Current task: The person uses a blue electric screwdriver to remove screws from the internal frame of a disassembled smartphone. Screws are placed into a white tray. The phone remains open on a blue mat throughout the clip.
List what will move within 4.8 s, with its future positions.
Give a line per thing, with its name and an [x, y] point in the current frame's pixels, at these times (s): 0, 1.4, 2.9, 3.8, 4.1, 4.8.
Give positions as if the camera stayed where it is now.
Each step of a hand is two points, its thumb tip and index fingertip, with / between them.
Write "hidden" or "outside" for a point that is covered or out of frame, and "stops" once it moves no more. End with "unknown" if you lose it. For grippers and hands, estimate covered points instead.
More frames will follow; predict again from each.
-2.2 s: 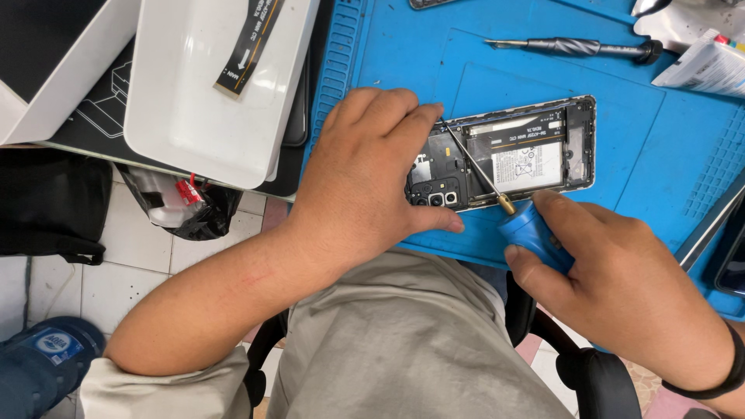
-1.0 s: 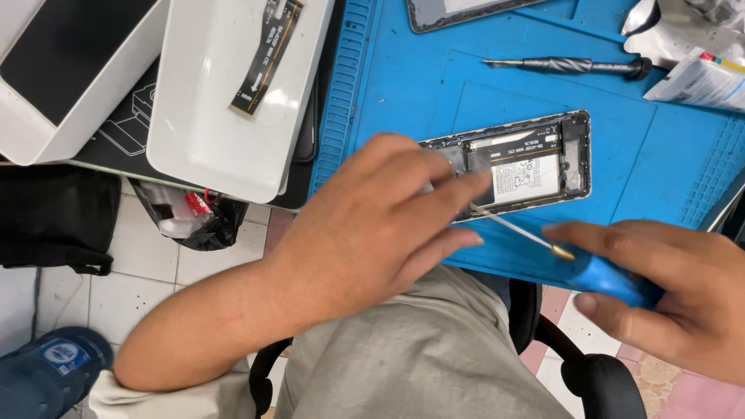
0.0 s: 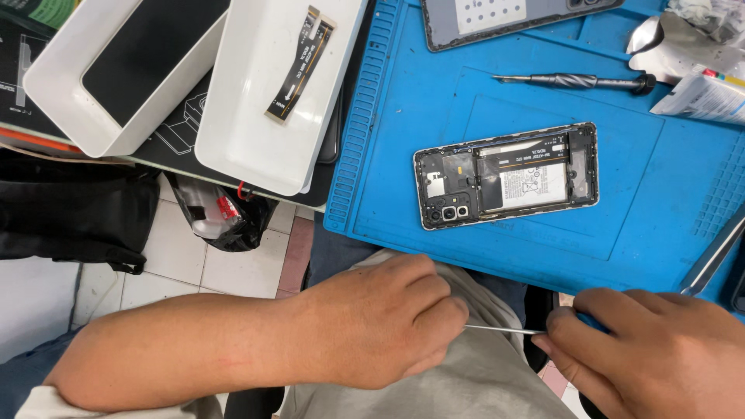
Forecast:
blue electric screwdriver: [591, 326] [617, 330] [651, 272] [676, 248] [619, 283] [563, 266]
left hand: [440, 359]/[446, 320] [448, 347]/[469, 318] [378, 79]/[372, 76] [442, 133]/[449, 79] [459, 259]/[431, 124] [462, 234]/[421, 129]
right hand: [551, 351]/[571, 332] [568, 354]/[590, 334] [609, 273]/[625, 274] [647, 238]/[641, 237] [608, 305]/[584, 243] [551, 282]/[559, 238]

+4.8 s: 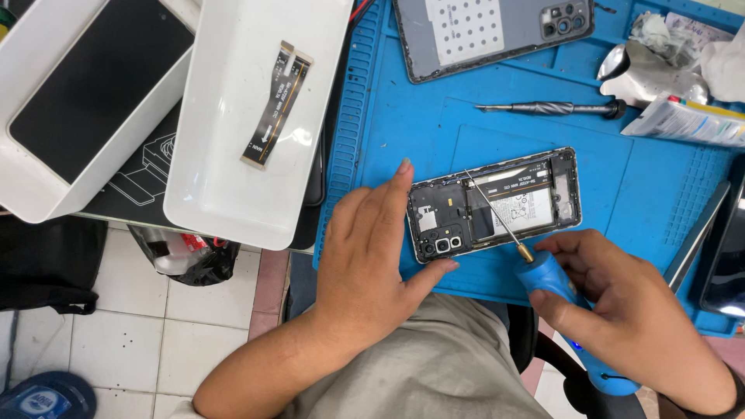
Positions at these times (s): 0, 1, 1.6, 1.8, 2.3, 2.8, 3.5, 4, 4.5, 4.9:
blue electric screwdriver: [547, 283] [522, 287] [517, 290] [513, 289] [514, 289] [521, 290] [511, 295] [513, 288] [504, 285] [500, 286]
right hand: [537, 300]/[540, 254] [513, 302]/[518, 256] [507, 309]/[516, 261] [503, 305]/[514, 261] [502, 306]/[511, 258] [510, 308]/[521, 262] [501, 312]/[509, 270] [501, 305]/[515, 254] [495, 301]/[506, 254] [492, 302]/[500, 257]

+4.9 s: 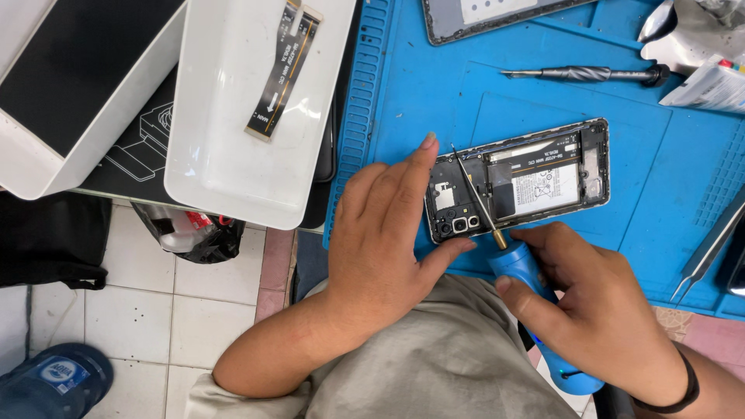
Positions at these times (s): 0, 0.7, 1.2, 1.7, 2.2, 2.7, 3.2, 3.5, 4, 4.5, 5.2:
blue electric screwdriver: [517, 270] [508, 272] [526, 270] [508, 275] [502, 275] [501, 279] [493, 280] [495, 280] [592, 255] [581, 262] [566, 256]
left hand: [469, 245]/[427, 142] [469, 247]/[427, 141] [471, 248]/[428, 144] [468, 249]/[427, 144] [467, 250]/[425, 144] [463, 253]/[422, 142] [459, 251]/[409, 139] [461, 254]/[404, 138] [464, 248]/[408, 139] [467, 243]/[415, 138] [469, 247]/[417, 142]
right hand: [508, 287]/[518, 239] [497, 289]/[505, 244] [513, 282]/[527, 239] [499, 289]/[510, 241] [491, 291]/[501, 244] [488, 292]/[501, 244] [478, 296]/[490, 251] [481, 294]/[493, 245] [595, 268]/[587, 217] [582, 275]/[566, 231] [558, 273]/[555, 225]

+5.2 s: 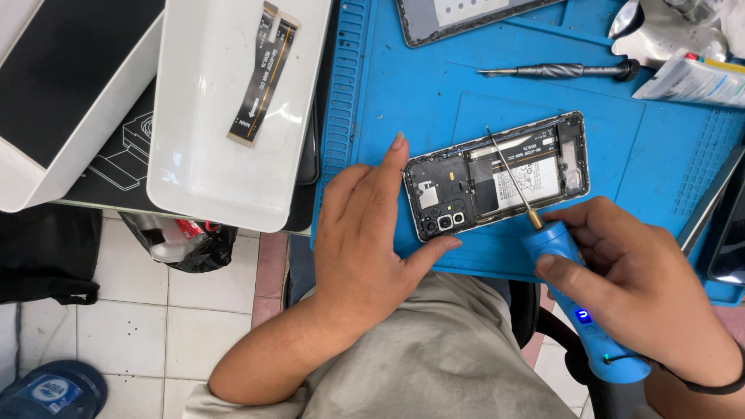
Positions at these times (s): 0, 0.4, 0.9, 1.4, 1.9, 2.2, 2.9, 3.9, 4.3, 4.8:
blue electric screwdriver: [553, 251] [540, 257] [526, 259] [505, 265] [498, 267] [500, 267] [509, 271] [499, 279] [495, 281] [490, 277]
right hand: [545, 268]/[540, 221] [534, 273]/[533, 229] [519, 276]/[526, 229] [500, 282]/[507, 234] [492, 283]/[499, 235] [493, 283]/[503, 235] [501, 285]/[508, 241] [490, 297]/[501, 257] [487, 302]/[492, 259] [482, 295]/[487, 254]

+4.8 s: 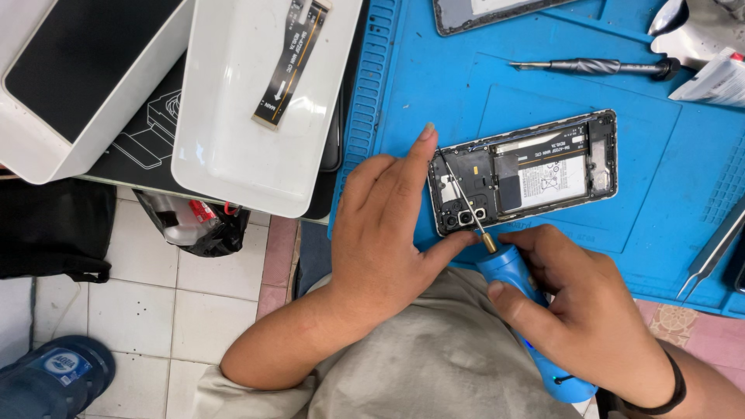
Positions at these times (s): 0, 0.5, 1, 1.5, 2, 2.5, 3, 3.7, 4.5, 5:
blue electric screwdriver: [508, 272] [505, 274] [500, 274] [500, 275] [498, 275] [499, 277] [532, 265] [503, 266] [491, 267] [493, 270]
left hand: [468, 241]/[428, 129] [467, 240]/[427, 130] [466, 237]/[427, 130] [466, 237]/[428, 131] [466, 236]/[427, 130] [469, 238]/[425, 130] [472, 241]/[426, 130] [468, 239]/[427, 130] [463, 238]/[409, 121] [462, 238]/[409, 124]
right hand: [499, 290]/[506, 249] [496, 293]/[504, 252] [492, 293]/[497, 250] [492, 294]/[504, 255] [491, 294]/[497, 251] [489, 295]/[500, 253] [523, 277]/[534, 239] [495, 283]/[502, 238] [483, 283]/[490, 236] [483, 289]/[489, 242]

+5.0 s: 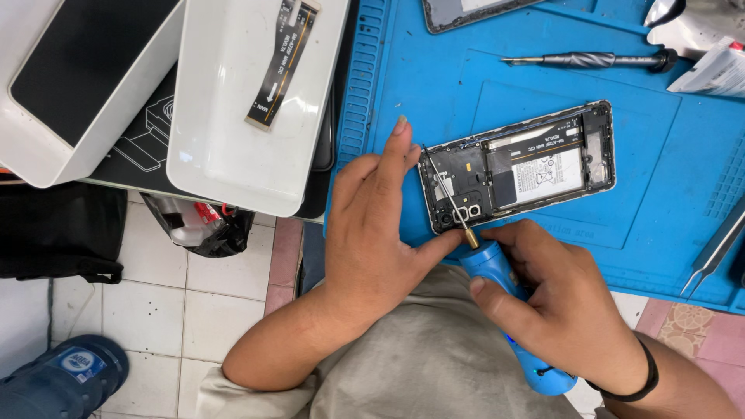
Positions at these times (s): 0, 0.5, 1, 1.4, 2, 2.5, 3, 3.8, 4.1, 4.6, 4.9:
blue electric screwdriver: [490, 268] [494, 263] [489, 265] [573, 316] [587, 341] [583, 336] [668, 303] [671, 278] [658, 284] [666, 276] [679, 275]
left hand: [459, 236]/[400, 123] [463, 235]/[394, 121] [463, 235]/[396, 120] [469, 299]/[473, 237] [477, 378]/[480, 362] [460, 387]/[464, 380] [239, 178]/[217, 185] [348, 271]/[338, 255] [456, 273]/[435, 262] unknown
right hand: [481, 287]/[486, 239] [486, 280]/[494, 236] [482, 286]/[484, 239] [540, 335]/[530, 292] [547, 365]/[551, 353] [548, 368]/[552, 347] [630, 289]/[628, 285] [696, 252]/[664, 242] [683, 255]/[650, 251] [691, 239]/[660, 237] [710, 238]/[676, 237]

